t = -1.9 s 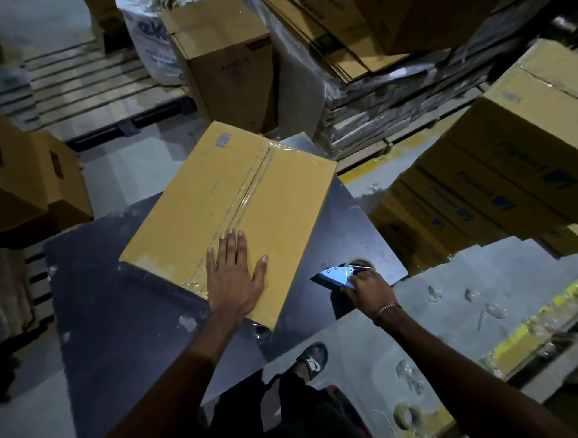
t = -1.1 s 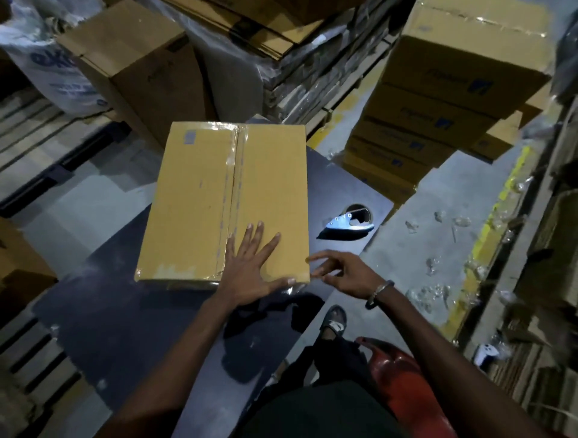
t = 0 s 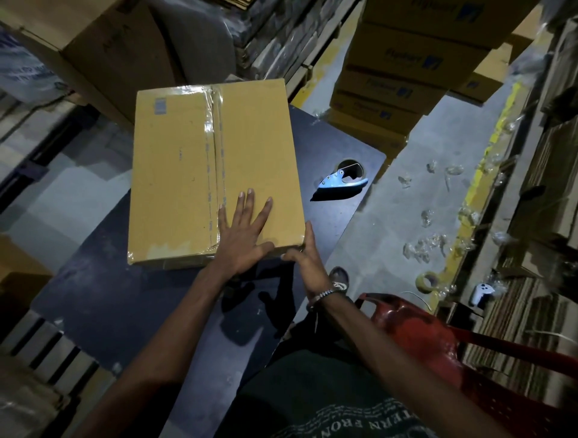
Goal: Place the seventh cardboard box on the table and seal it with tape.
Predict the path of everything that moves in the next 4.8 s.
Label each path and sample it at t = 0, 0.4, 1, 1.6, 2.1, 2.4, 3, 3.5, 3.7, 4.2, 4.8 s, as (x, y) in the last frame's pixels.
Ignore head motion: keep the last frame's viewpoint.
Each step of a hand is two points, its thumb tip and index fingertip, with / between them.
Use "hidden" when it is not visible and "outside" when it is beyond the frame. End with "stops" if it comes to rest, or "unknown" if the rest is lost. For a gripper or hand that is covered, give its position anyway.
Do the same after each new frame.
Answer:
left hand: (274, 242)/(268, 199) (277, 239)/(267, 199) (285, 245)/(268, 199) (243, 223)/(216, 210) (215, 232)/(188, 239) (177, 233)/(154, 250) (144, 242)/(135, 277) (120, 250)/(133, 257) (116, 253)/(122, 273) (138, 238)/(137, 258) (206, 223)/(202, 251)
right hand: (283, 255)/(298, 224) (308, 231)/(304, 225) (292, 246)/(290, 210) (276, 215)/(280, 194) (280, 216)/(281, 194) (259, 208)/(265, 191) (257, 212)/(266, 190) (256, 213)/(264, 190) (252, 213)/(263, 191) (259, 177)/(258, 159) (243, 83)/(263, 88)

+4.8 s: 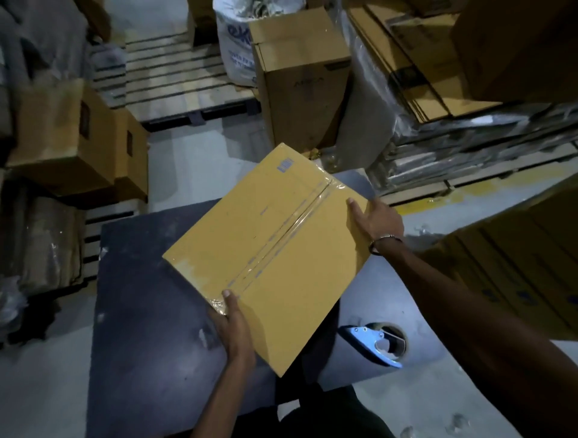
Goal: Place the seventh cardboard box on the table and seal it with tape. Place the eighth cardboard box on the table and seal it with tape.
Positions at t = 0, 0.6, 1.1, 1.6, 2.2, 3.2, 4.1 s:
yellow Flipkart cardboard box: (275, 250) (337, 176) outside outside outside hidden hidden
left hand: (227, 291)/(210, 302) (245, 175)/(246, 180) (574, 82)/(549, 75) outside outside (284, 296)/(285, 288) outside
right hand: (354, 200)/(371, 209) (507, 162)/(489, 180) outside outside outside (349, 256)/(345, 249) outside

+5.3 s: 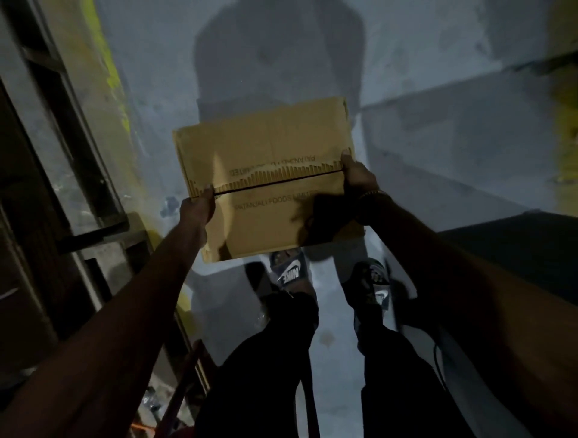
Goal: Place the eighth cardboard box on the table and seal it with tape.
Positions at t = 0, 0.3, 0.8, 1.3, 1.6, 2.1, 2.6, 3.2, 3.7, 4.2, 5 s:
brown Patanjali cardboard box: (269, 180) (305, 96) hidden hidden hidden hidden hidden hidden hidden hidden hidden
left hand: (212, 187)/(213, 199) (178, 100)/(172, 127) unknown
right hand: (343, 145)/(337, 165) (509, 13)/(455, 81) unknown

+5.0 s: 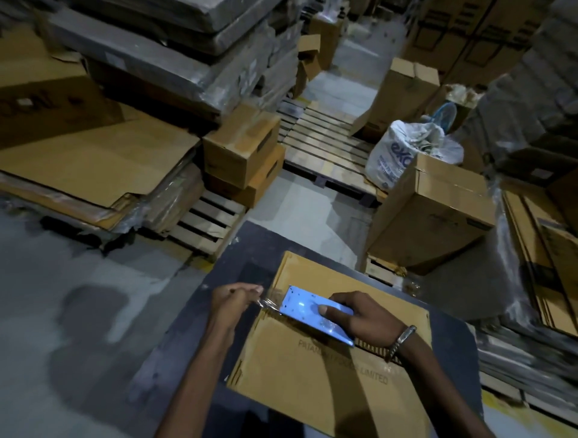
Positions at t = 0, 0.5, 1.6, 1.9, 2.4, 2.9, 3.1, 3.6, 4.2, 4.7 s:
blue tape dispenser: (316, 314) (305, 314) (304, 317) (309, 321) (322, 327) (346, 337) (352, 337) (363, 344) (383, 362) (389, 369)
brown Patanjali cardboard box: (336, 348) (336, 348) (336, 348) (336, 348) (336, 348) (336, 348) (343, 344) (347, 346) (348, 352) (346, 352)
left hand: (259, 294)/(260, 290) (262, 301)/(264, 302) (265, 295)/(262, 307) (267, 302)/(264, 310) (267, 297)/(264, 306) (269, 295)/(268, 300) (271, 287)/(267, 294) (278, 281)/(273, 283) (285, 280)/(273, 283) (304, 302)/(282, 282)
right hand: (320, 305)/(337, 322) (306, 301)/(329, 314) (298, 306)/(327, 315) (305, 308)/(331, 321) (319, 314)/(349, 332) (344, 324)/(375, 341) (350, 324)/(383, 344) (362, 331)/(396, 354) (385, 350)/(410, 371) (391, 357)/(413, 373)

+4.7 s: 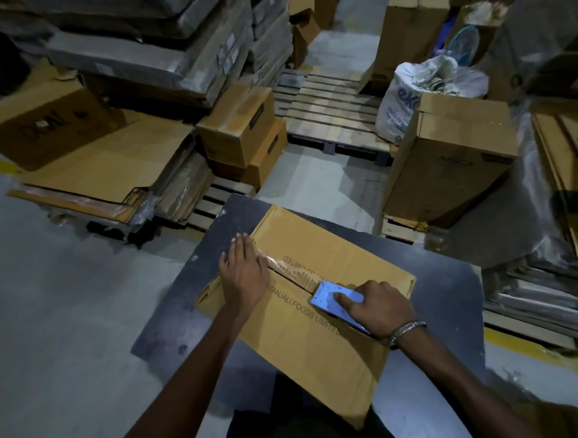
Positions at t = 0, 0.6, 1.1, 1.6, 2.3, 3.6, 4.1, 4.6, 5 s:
blue tape dispenser: (341, 305) (343, 307) (395, 337) (394, 337) (395, 338) (459, 391) (420, 372) (420, 380) (442, 404)
left hand: (262, 254)/(243, 238) (292, 268)/(246, 234) (291, 268)/(247, 234) (323, 304)/(291, 261) (385, 381)/(350, 307) (381, 371)/(351, 309) (383, 373)/(350, 309) (384, 373)/(353, 307) (385, 375)/(356, 309)
right hand: (336, 292)/(363, 306) (337, 293)/(367, 313) (389, 323)/(431, 346) (390, 326)/(428, 351) (392, 329)/(426, 349) (454, 380)/(490, 412) (421, 364)/(443, 391) (415, 357)/(430, 383) (443, 388)/(455, 428)

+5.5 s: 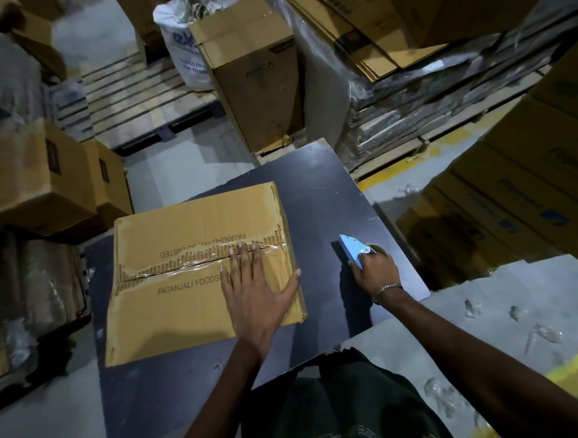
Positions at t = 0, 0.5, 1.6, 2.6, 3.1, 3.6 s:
brown Patanjali cardboard box: (203, 269) (203, 269) (203, 269) (191, 272) (198, 259) (204, 264)
left hand: (295, 271)/(250, 245) (273, 267)/(251, 247) (269, 267)/(257, 241) (140, 284)/(110, 272) (94, 280)/(127, 291) (126, 299)/(144, 325)
right hand: (352, 261)/(364, 261) (292, 236)/(296, 221) (273, 231)/(273, 235) (245, 247)/(268, 243) (234, 222)/(254, 214) (232, 211)/(260, 188)

